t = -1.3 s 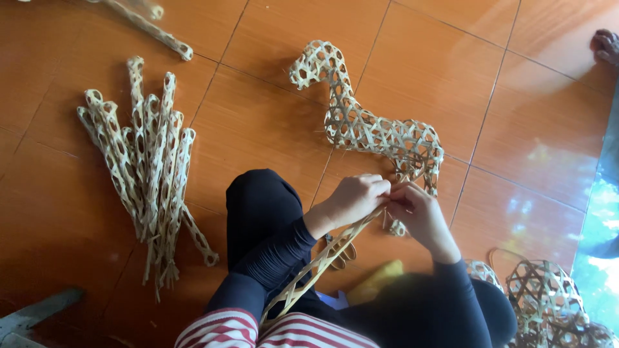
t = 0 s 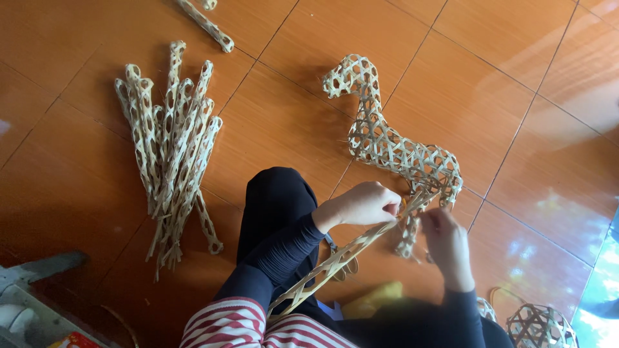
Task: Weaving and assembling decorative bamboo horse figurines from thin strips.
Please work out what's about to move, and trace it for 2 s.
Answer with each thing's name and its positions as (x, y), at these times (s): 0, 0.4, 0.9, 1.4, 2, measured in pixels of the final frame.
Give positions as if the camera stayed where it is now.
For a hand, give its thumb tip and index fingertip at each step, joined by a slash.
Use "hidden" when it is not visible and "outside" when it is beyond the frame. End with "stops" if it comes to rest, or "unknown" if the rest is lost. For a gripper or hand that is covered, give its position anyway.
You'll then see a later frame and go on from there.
long woven bamboo tube: (350, 251) (363, 247) (502, 246) (526, 224) (512, 220)
left hand: (394, 220)/(391, 217) (410, 216)/(409, 204) (390, 142)/(393, 138) (362, 143)/(355, 141) (371, 138)/(360, 139)
right hand: (419, 218)/(422, 215) (440, 203)/(426, 208) outside (557, 235)/(553, 223) (572, 242)/(560, 234)

